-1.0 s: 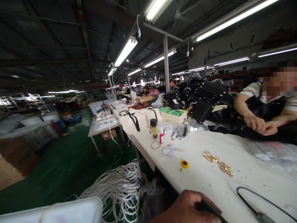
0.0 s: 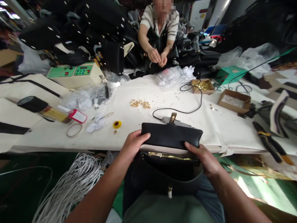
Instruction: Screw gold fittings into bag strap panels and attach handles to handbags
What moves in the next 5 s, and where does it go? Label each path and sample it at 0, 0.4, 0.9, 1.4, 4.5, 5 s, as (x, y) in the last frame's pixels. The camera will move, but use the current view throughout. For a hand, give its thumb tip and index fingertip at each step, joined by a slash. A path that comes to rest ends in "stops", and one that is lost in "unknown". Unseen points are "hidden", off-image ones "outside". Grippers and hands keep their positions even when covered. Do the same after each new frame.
black handbag with plastic-wrapped handle: (170, 161) (172, 163) (174, 163) (175, 158) (166, 142) (161, 147)
left hand: (152, 134)/(152, 134) (155, 136)/(154, 134) (158, 124)/(157, 129) (166, 125)/(162, 126) (153, 127)/(148, 116) (146, 128)/(146, 118)
right hand: (184, 142)/(179, 140) (188, 144)/(181, 142) (186, 144)/(178, 148) (191, 142)/(183, 141) unknown

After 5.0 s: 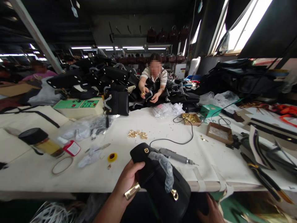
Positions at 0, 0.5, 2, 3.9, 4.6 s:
black handbag with plastic-wrapped handle: (161, 185) (157, 200) outside (141, 174) outside
small yellow strip: hidden hidden hidden (147, 99) (145, 192)
left hand: (147, 163)/(146, 151) (145, 176)/(145, 166) (154, 210)/(156, 195) (127, 180)/(137, 169) (136, 198)/(141, 185)
right hand: (200, 208)/(204, 194) (202, 205)/(202, 203) (170, 198)/(162, 199) (148, 97)/(149, 99) (150, 181)/(152, 183)

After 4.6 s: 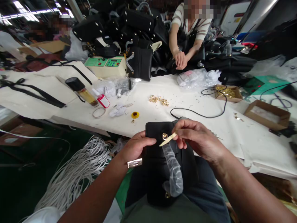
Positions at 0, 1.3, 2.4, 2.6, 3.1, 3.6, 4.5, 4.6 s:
black handbag with plastic-wrapped handle: (168, 164) (169, 173) (171, 175) (173, 177) (174, 178) (175, 178) hidden hidden
small yellow strip: (168, 139) (174, 144) (173, 159) (175, 160) (176, 152) (179, 149) (174, 151) (174, 151)
left hand: (158, 142)/(162, 136) (164, 148)/(168, 139) (166, 148)/(168, 141) (168, 149)/(169, 143) (170, 151)/(171, 144) (172, 152)/(173, 146) unknown
right hand: (175, 132)/(176, 135) (175, 136)/(175, 137) (175, 148)/(170, 142) (172, 149)/(167, 147) (183, 141)/(184, 145) (181, 139)/(183, 140) (181, 144)/(177, 145) (181, 144)/(178, 146)

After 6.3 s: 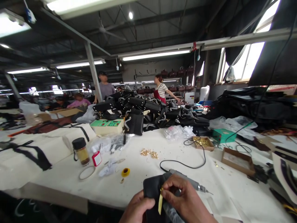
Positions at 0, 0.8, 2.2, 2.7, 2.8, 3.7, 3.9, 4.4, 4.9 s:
black handbag with plastic-wrapped handle: (157, 203) outside (156, 200) (159, 196) (159, 196) (161, 197) (162, 197) outside (168, 220)
small yellow strip: (161, 202) (164, 201) (149, 171) (161, 168) (161, 168) (163, 168) (163, 168) (175, 179) (171, 194)
left hand: (157, 200)/(162, 192) (159, 203)/(161, 202) outside/(164, 217) (163, 217)/(167, 214) (164, 218)/(167, 214) (162, 215)/(165, 207) (161, 215)/(164, 206) outside outside/(143, 212)
right hand: (162, 191)/(163, 195) (166, 194)/(166, 198) outside/(168, 215) outside outside outside outside/(170, 222) (188, 197)/(188, 180) (182, 196)/(183, 199)

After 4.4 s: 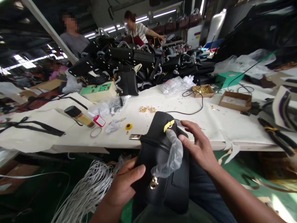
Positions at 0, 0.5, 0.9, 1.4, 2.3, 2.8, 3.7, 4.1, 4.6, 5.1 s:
black handbag with plastic-wrapped handle: (163, 161) (162, 153) (160, 153) (164, 155) (166, 161) (170, 167) (174, 162) (175, 163) (176, 165) (182, 165)
small yellow strip: (168, 125) (165, 137) (163, 140) (164, 146) (168, 154) (171, 167) (177, 174) (175, 177) (176, 181) (178, 182)
left hand: (145, 165)/(152, 159) (135, 159)/(141, 151) (136, 133)/(140, 133) (162, 145)/(164, 135) (167, 158)/(166, 152) (169, 167)/(168, 171) (172, 173)/(170, 178) (172, 177)/(174, 178) (172, 181)/(175, 181) (179, 183)/(180, 174)
right hand: (180, 137)/(181, 124) (174, 137)/(176, 138) (175, 141)/(176, 143) (175, 144)/(174, 144) (171, 157)/(172, 154) (175, 166)/(175, 163) (183, 169)/(186, 177) (181, 172)/(183, 180) (179, 177)/(186, 190) (186, 179)/(191, 190)

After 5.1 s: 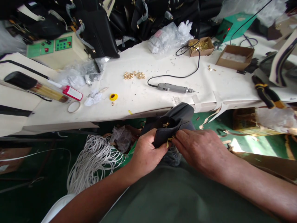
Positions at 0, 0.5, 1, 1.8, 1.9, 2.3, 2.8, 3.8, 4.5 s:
black handbag with plastic-wrapped handle: (173, 127) (175, 126) (176, 126) (176, 124) (176, 123) (175, 122) (174, 123) (170, 121) (165, 125)
small yellow strip: (168, 142) (171, 142) (179, 140) (179, 131) (179, 130) (177, 124) (177, 125) (174, 121) (173, 122)
left hand: (170, 143)/(170, 135) (174, 142)/(173, 141) (174, 142)/(173, 148) (173, 137)/(171, 137) (173, 136)/(171, 137) (173, 135)/(169, 137) (171, 136)/(170, 135) (167, 133)/(167, 132) (163, 132)/(164, 130)
right hand: (177, 139)/(181, 146) (180, 139)/(182, 147) (177, 139)/(183, 154) (179, 135)/(185, 139) (181, 133)/(186, 139) (182, 129)/(184, 136) (174, 132)/(181, 138) (172, 129)/(170, 125) (175, 128)/(177, 107)

